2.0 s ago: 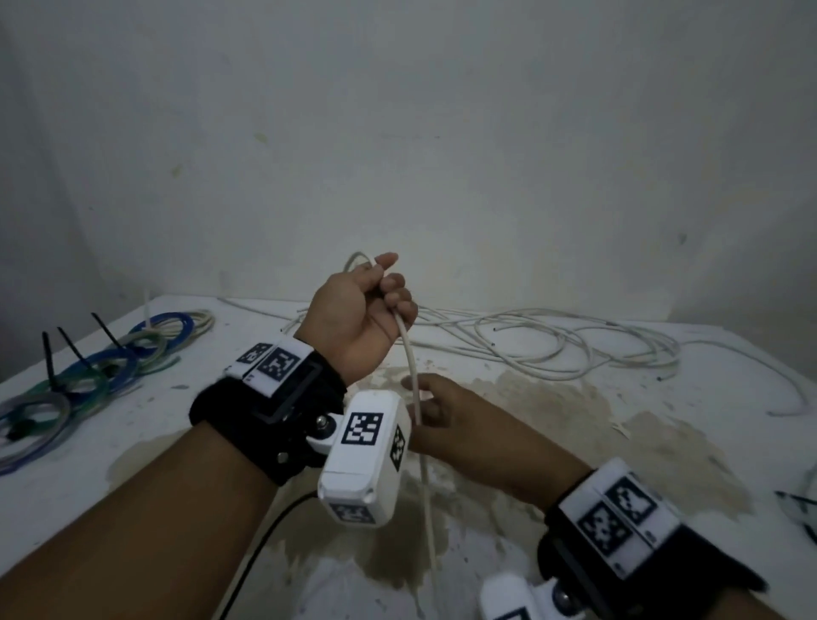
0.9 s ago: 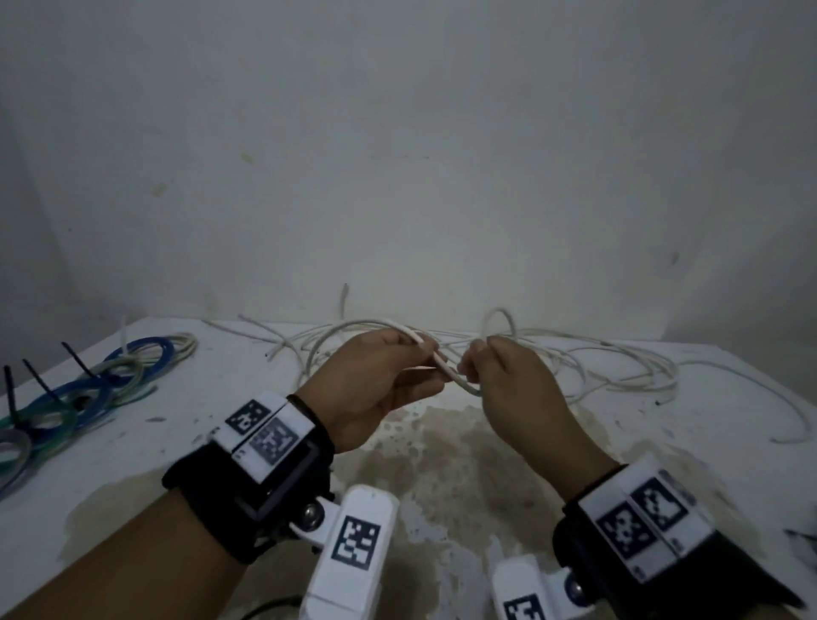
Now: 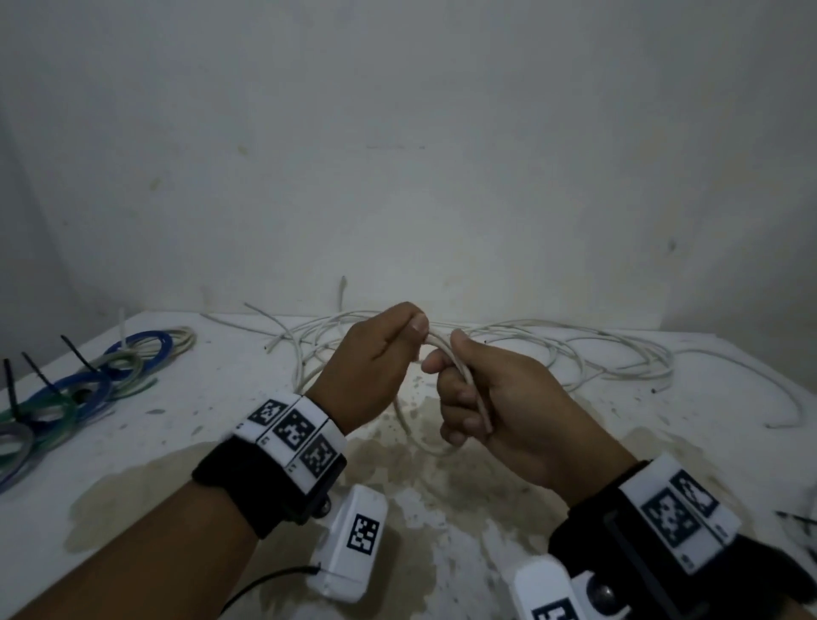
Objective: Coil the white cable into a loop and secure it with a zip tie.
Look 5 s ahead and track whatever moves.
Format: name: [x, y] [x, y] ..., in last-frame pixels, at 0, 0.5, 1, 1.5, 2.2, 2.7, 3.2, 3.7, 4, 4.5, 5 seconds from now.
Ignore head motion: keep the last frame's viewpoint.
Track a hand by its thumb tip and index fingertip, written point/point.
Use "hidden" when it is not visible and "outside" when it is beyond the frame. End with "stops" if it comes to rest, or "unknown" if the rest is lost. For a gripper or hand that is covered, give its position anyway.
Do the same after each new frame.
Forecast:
white cable: [434, 364] [444, 367] [442, 371] [548, 267] [493, 368] [449, 369] [466, 343] [462, 361] [454, 377] [470, 361] [363, 320]
left hand: [422, 318]/[418, 348] [417, 298]/[404, 333] [432, 299]/[413, 338] [382, 329]/[395, 328] [475, 358]/[444, 364] [422, 287]/[405, 322] [458, 334]/[457, 326] [440, 320]/[442, 324] [428, 323]/[441, 334] [449, 285]/[459, 325] [311, 269]/[333, 286]
right hand: [451, 326]/[422, 366] [459, 343]/[436, 365] [464, 332]/[439, 382] [648, 220]/[621, 220] [517, 298]/[496, 317] [455, 313]/[440, 346] [511, 279]/[505, 300] [486, 302]/[463, 340] [468, 314]/[443, 363] [484, 262]/[479, 314] [407, 435]/[418, 475]

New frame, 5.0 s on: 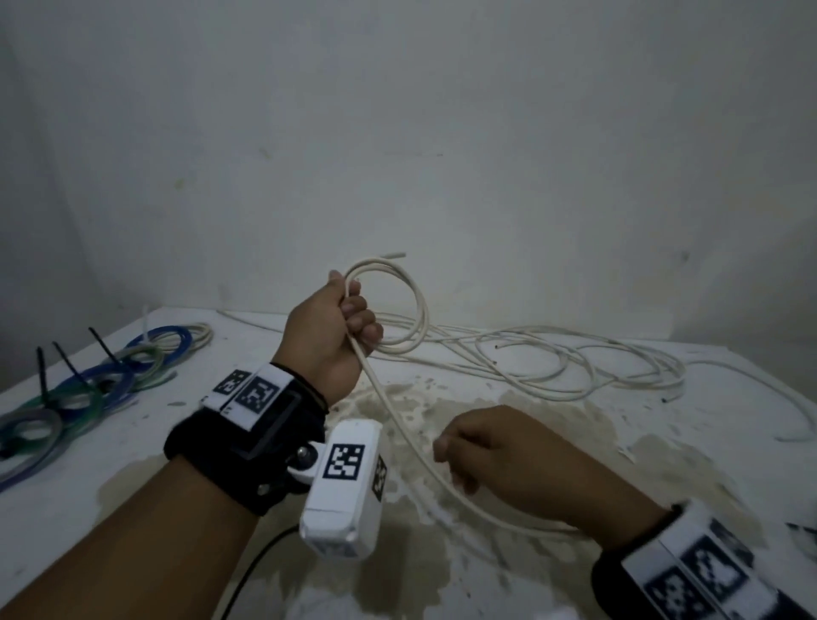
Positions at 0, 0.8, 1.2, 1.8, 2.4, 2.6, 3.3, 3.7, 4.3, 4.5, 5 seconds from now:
white cable: [386, 320] [359, 337] [401, 362] [436, 413] [448, 437] [453, 427] [470, 427] [522, 453] [640, 515] [606, 501] [575, 490]
left hand: [337, 270]/[359, 286] [309, 286]/[330, 305] [361, 304]/[379, 327] [417, 345]/[427, 382] [435, 332]/[448, 388] [442, 340]/[444, 378] [441, 370]/[450, 384] [506, 369]/[534, 389] [605, 439]/[628, 448] [572, 431]/[600, 429] [539, 426]/[563, 425]
right hand: [428, 431]/[439, 470] [517, 418]/[514, 416] [529, 350]/[531, 359] [458, 344]/[444, 338] [448, 381]/[429, 379] [454, 367]/[447, 361] [497, 362]/[476, 369] [543, 380]/[528, 377] [737, 436]/[711, 433] outside outside

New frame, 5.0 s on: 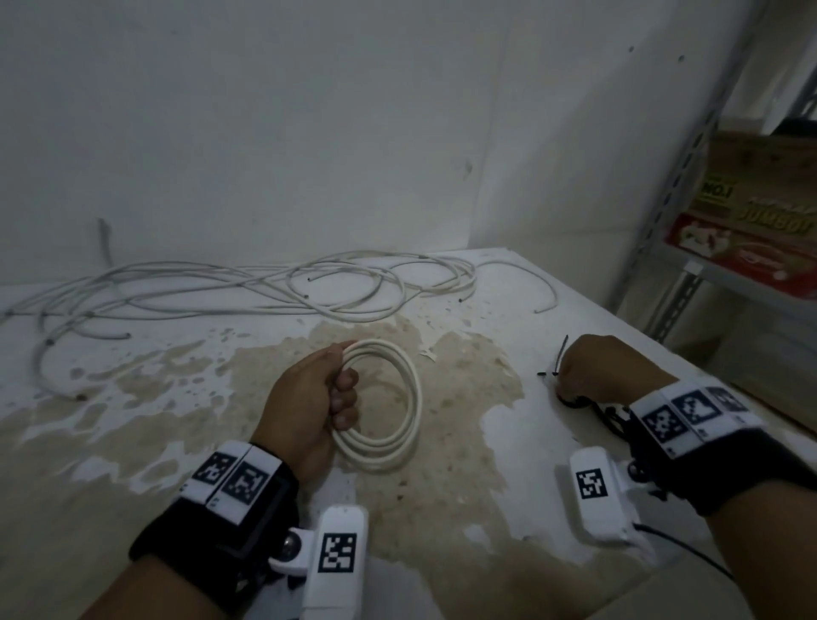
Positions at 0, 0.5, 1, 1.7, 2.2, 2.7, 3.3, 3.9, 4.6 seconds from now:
white cable: [377, 403] [325, 367] [255, 372] [265, 384] [236, 373] [237, 378] [234, 366] [230, 397] [229, 364]
white zip tie: [559, 358] [372, 345] [250, 354] [251, 355] [216, 357] [211, 356] [194, 319] [193, 349] [172, 321]
left hand: [337, 351]/[360, 343] [277, 327]/[282, 336] [201, 320]/[196, 342] [212, 322]/[252, 345] [182, 313]/[192, 348] [191, 331]/[202, 347] [174, 336]/[202, 338] [189, 349]/[215, 339] [192, 302]/[236, 342]
right hand: [560, 378]/[578, 387] [395, 335]/[375, 345] [293, 355]/[299, 375] [289, 337]/[302, 366] [290, 325]/[272, 335] [248, 359]/[226, 350] [272, 305]/[262, 298] [196, 349]/[218, 365] [225, 298]/[243, 346]

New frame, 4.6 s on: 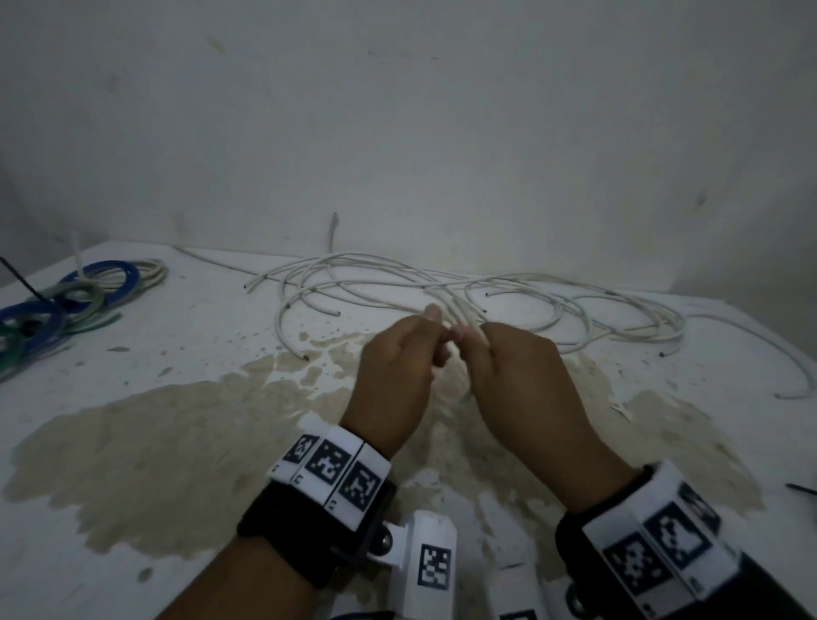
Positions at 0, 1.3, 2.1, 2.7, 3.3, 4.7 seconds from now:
white cable: [449, 371] [446, 356] [449, 380] [331, 303] [63, 249] [177, 266]
left hand: [433, 305]/[454, 350] [401, 311]/[424, 324] [399, 291]/[423, 318] [257, 215]/[285, 226] outside [102, 178]/[119, 211]
right hand: [464, 309]/[464, 357] [475, 351]/[507, 400] [514, 354]/[525, 302] [442, 250]/[427, 262] [300, 343]/[310, 364] [154, 157]/[119, 168]

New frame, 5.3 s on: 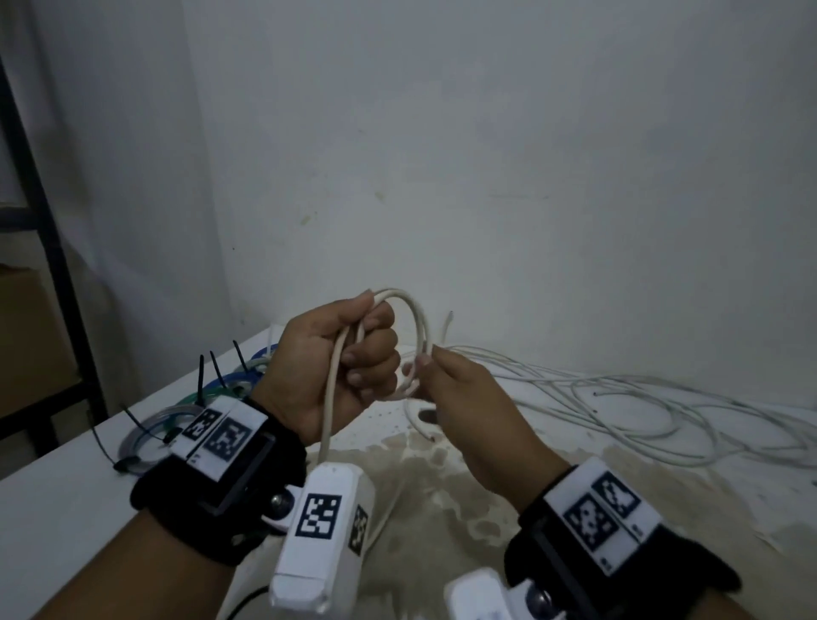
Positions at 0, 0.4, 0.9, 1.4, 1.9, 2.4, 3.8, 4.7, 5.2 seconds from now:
white cable: [386, 348] [395, 348] [366, 348] [393, 387] [408, 403] [468, 415] [465, 396] [464, 429] [516, 452]
left hand: [370, 295]/[366, 329] [381, 293]/[390, 322] [354, 274]/[356, 309] [385, 280]/[414, 378] [392, 301]/[410, 340] [432, 328]/[446, 346] [468, 402]/[476, 404] [447, 356]/[457, 397] [523, 376]/[513, 414]
right hand: [420, 348]/[397, 365] [415, 349]/[391, 378] [361, 454]/[373, 503] [411, 372]/[391, 341] [436, 364]/[436, 388] [465, 337]/[459, 376] [468, 371]/[441, 384] [486, 394]/[504, 413] [526, 400]/[501, 394]

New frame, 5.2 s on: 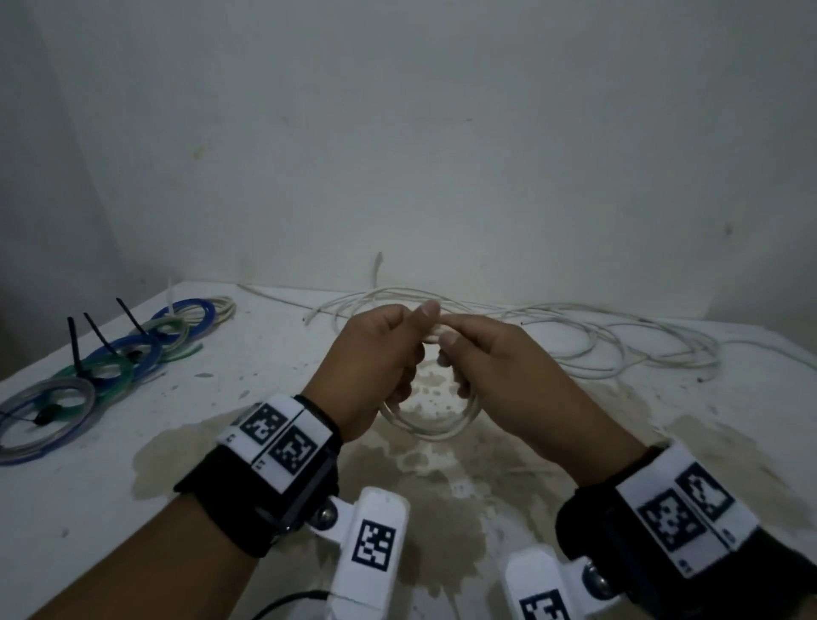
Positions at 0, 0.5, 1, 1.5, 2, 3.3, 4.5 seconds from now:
white cable: [431, 382] [458, 407] [413, 394] [416, 391] [414, 392] [412, 426] [430, 418]
white zip tie: hidden hidden [531, 469] [489, 363] [436, 433] [425, 371] [433, 372]
left hand: [437, 302]/[428, 344] [451, 331]/[465, 368] [383, 353]/[389, 365] [382, 359]/[390, 365] [387, 363]/[395, 365] [405, 366]/[413, 346] [424, 375]/[436, 390]
right hand: [440, 327]/[414, 324] [467, 350]/[459, 354] [553, 477]/[556, 459] [493, 364]/[490, 378] [423, 407]/[410, 429] [435, 365]/[431, 339] [433, 368]/[427, 364]

